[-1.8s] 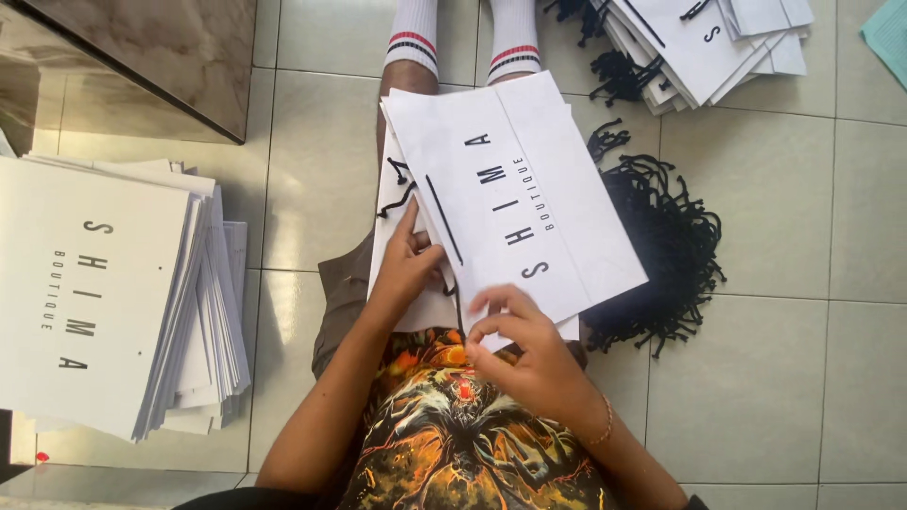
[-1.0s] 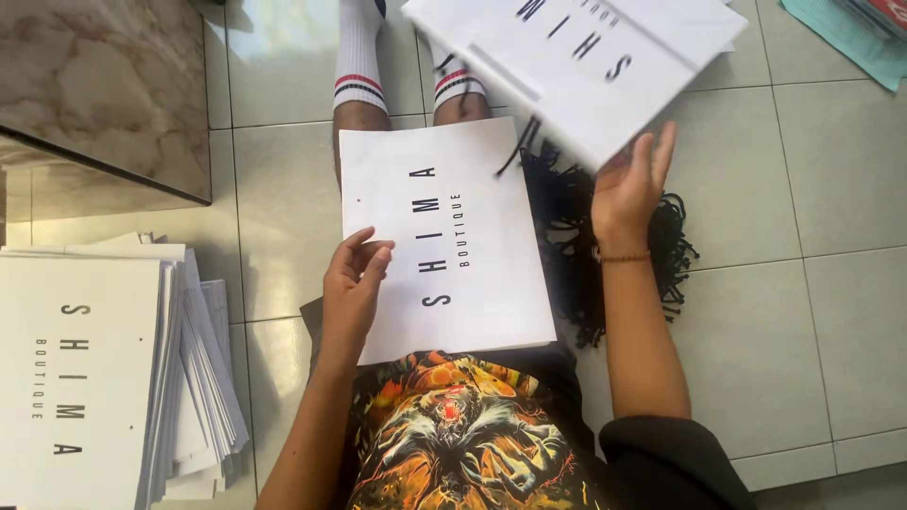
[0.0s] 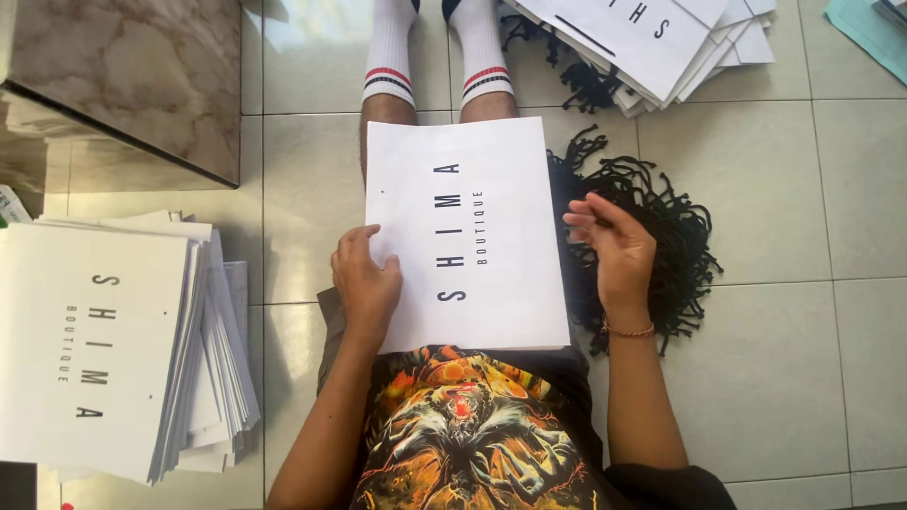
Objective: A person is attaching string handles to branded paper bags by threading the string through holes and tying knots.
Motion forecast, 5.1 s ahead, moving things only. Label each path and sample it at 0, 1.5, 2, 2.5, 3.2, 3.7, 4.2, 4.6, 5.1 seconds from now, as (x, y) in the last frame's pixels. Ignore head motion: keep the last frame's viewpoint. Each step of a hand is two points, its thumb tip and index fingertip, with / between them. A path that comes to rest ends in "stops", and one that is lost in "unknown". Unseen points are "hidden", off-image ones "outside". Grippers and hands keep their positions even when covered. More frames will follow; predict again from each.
white SHIMA paper bag: (465, 235) (513, 250) (510, 247) (511, 246) (515, 246) (518, 244) stops
black string handle: (581, 238) (537, 250) (532, 245) (528, 247) (533, 247) (535, 250) (531, 250) (525, 254) (412, 252)
left hand: (391, 261)/(377, 229) (462, 272)/(456, 246) (446, 281)/(440, 256) (415, 267)/(398, 242) (410, 255)/(408, 236) (422, 251)/(413, 235) (432, 257)/(430, 251) (430, 260)/(424, 249) (348, 262)/(357, 263)
right hand: (591, 223)/(588, 195) (453, 272)/(452, 247) (444, 278)/(441, 271) (431, 242)/(431, 242) (432, 237)/(432, 240) (434, 253)/(430, 251) (435, 258)/(430, 249) (436, 258)/(429, 247) (443, 257)/(437, 243)

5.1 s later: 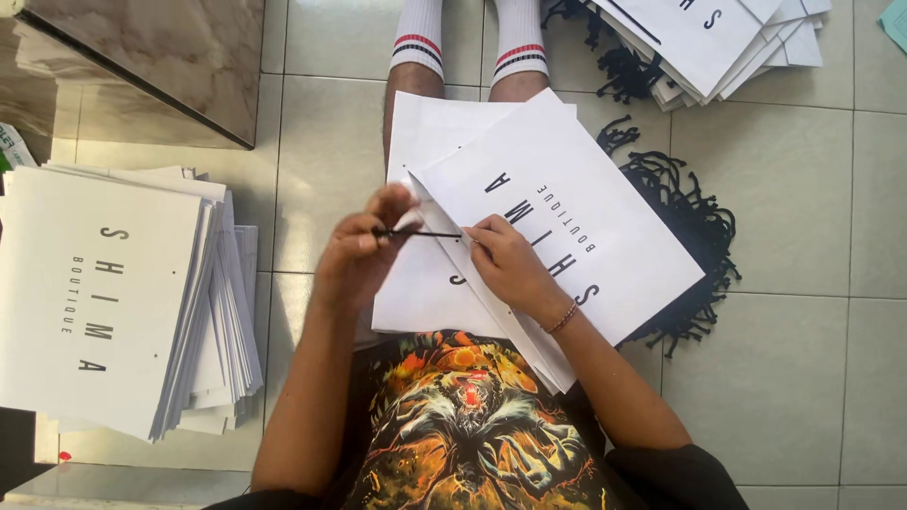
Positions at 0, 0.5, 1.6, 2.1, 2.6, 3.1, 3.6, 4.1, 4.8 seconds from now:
white SHIMA paper bag: (556, 234) (544, 241) (544, 241) (544, 241) (544, 241) (533, 228) (537, 218) (518, 206) (527, 199)
black string handle: (442, 235) (481, 238) (487, 243) (484, 235) (482, 235) (591, 210) (510, 188) (570, 196) (496, 209)
left hand: (376, 240)/(385, 241) (458, 255)/(460, 225) (466, 243)/(471, 236) (478, 250)/(477, 241) (475, 242)/(475, 235) (452, 236)/(414, 206) (455, 212)/(436, 174) (452, 229)/(411, 173) (491, 243)/(488, 233)
right hand: (468, 243)/(462, 228) (481, 245)/(475, 229) (481, 248)/(473, 237) (492, 238)/(485, 238) (487, 234)/(473, 218) (753, 218)/(752, 203) (478, 231)/(470, 189) (712, 221)/(713, 203) (495, 244)/(493, 235)

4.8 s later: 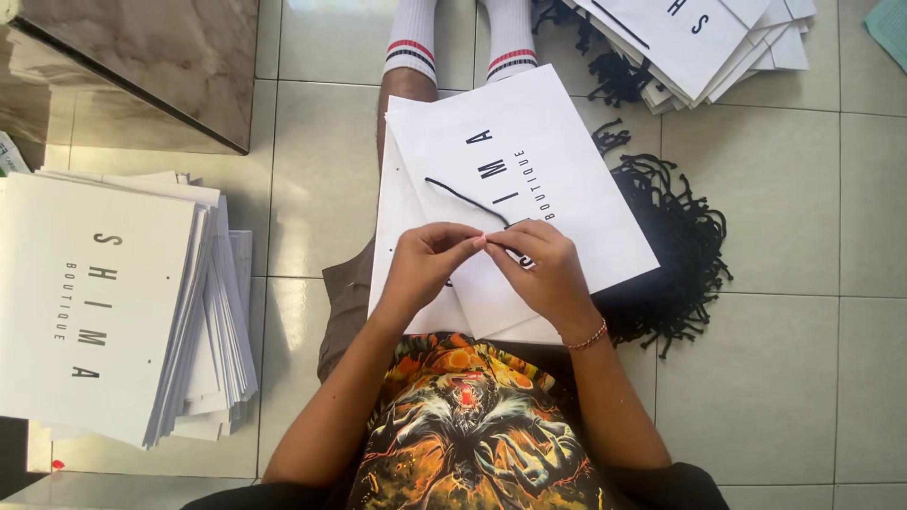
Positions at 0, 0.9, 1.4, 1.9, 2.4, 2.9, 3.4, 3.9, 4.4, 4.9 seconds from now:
black string handle: (489, 211) (493, 198) (494, 196) (493, 200) (490, 203) (486, 211) (452, 242) stops
left hand: (484, 245)/(482, 235) (454, 258)/(424, 231) (447, 244)/(430, 229) (456, 263)/(452, 246) (463, 258)/(465, 256) (463, 272)/(464, 266) (441, 254)/(463, 263) (471, 254)/(472, 250) (470, 265)/(471, 265) (478, 274)/(479, 268)
right hand: (489, 245)/(486, 236) (466, 256)/(467, 256) (464, 253)/(464, 255) (467, 261)/(465, 257) (472, 265)/(467, 256) (471, 267)/(466, 255) (462, 284)/(460, 227) (486, 267)/(471, 255) (469, 266)/(479, 265) (495, 260)/(488, 259)

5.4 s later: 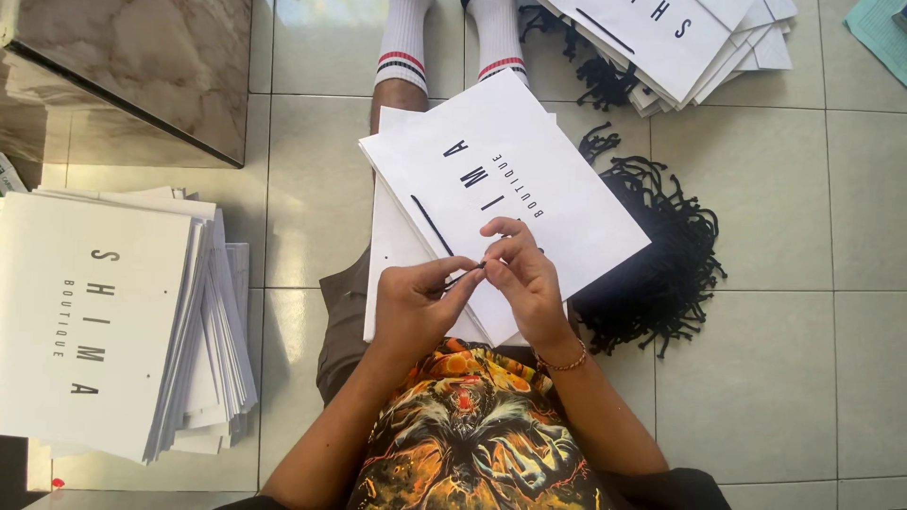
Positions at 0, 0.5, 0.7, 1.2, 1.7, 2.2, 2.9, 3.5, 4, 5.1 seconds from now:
white SHIMA paper bag: (505, 208) (501, 199) (518, 107) (486, 238) (488, 226) (499, 221) (511, 230) stops
black string handle: (444, 245) (430, 228) (406, 188) (372, 224) (376, 226) (376, 227) (366, 228) stops
black string handle: hidden hidden hidden hidden hidden (679, 203) (546, 238) (543, 236) (536, 239) (520, 230)
left hand: (475, 275)/(475, 263) (442, 255)/(428, 253) (411, 225)/(402, 226) (415, 243)/(399, 241) (424, 260)/(412, 240) (447, 275)/(429, 255) (480, 277)/(462, 233) (460, 267)/(457, 257) (456, 276)/(442, 249) (409, 237)/(402, 216)
right hand: (491, 263)/(484, 265) (604, 163)/(604, 153) (655, 170)/(663, 158) (576, 251)/(578, 237) (590, 267)/(589, 263) (672, 197)/(673, 182) (472, 264)/(468, 243) (471, 267)/(466, 260) (460, 277)/(456, 270) (421, 215)/(421, 211)

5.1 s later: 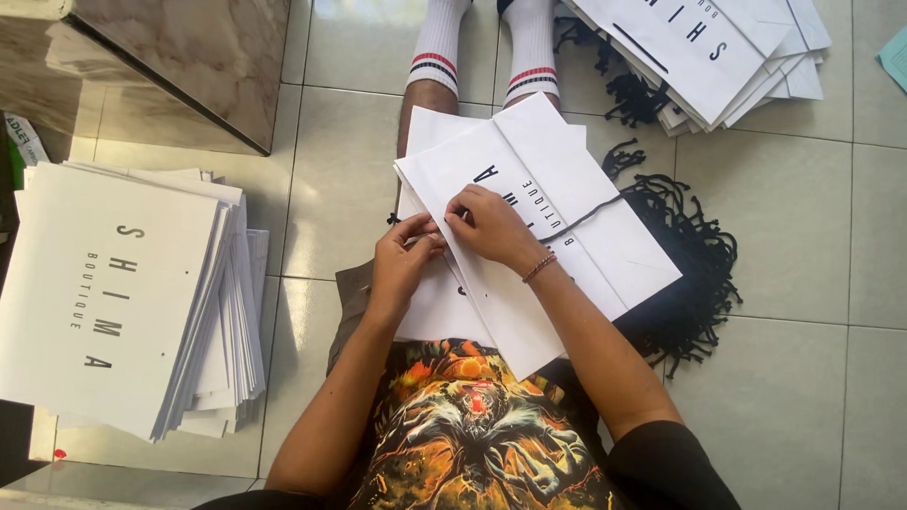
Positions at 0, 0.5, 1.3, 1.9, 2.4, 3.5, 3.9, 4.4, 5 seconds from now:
black string handle: (393, 220) (393, 220) (393, 220) (393, 220) (393, 220) (393, 220) (393, 220) (410, 225) (424, 209)
black string handle: (546, 238) (543, 244) (545, 243) (491, 239) (478, 231) (479, 240) (479, 238) (586, 218) (513, 229)
left hand: (436, 237)/(429, 215) (439, 229)/(440, 222) (447, 240)/(448, 234) (449, 247)/(459, 238) (473, 246)/(475, 239) (475, 251)/(474, 244) (474, 245)/(476, 239) (447, 249)/(408, 210) (482, 226)/(475, 203)
right hand: (449, 216)/(449, 212) (448, 231)/(445, 224) (459, 241)/(452, 228) (465, 256)/(457, 228) (483, 240)/(472, 223) (490, 242)/(484, 243) (487, 234)/(476, 240) (747, 212)/(735, 206) (502, 255)/(502, 248)

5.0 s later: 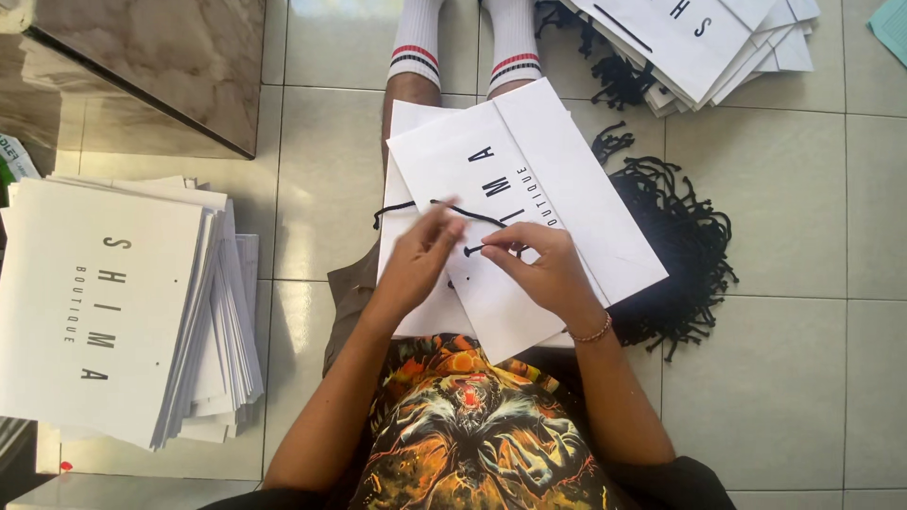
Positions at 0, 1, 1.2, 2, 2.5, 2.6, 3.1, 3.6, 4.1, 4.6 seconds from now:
black string handle: (493, 222) (502, 221) (505, 223) (505, 227) (506, 228) (506, 229) (517, 223) (468, 263) stops
left hand: (462, 221)/(456, 197) (454, 281)/(439, 262) (459, 285)/(452, 272) (472, 278)/(469, 272) (473, 277)/(472, 277) (472, 278)/(469, 279) (460, 291)/(462, 282) (465, 274)/(477, 259) (470, 264)/(473, 258) (477, 279)/(478, 278)
right hand: (484, 249)/(483, 242) (476, 273)/(473, 272) (476, 275)/(475, 275) (476, 285)/(474, 274) (480, 286)/(476, 275) (484, 283)/(480, 269) (496, 280)/(481, 257) (480, 292)/(475, 255) (490, 272)/(474, 261) (474, 279)/(483, 278)

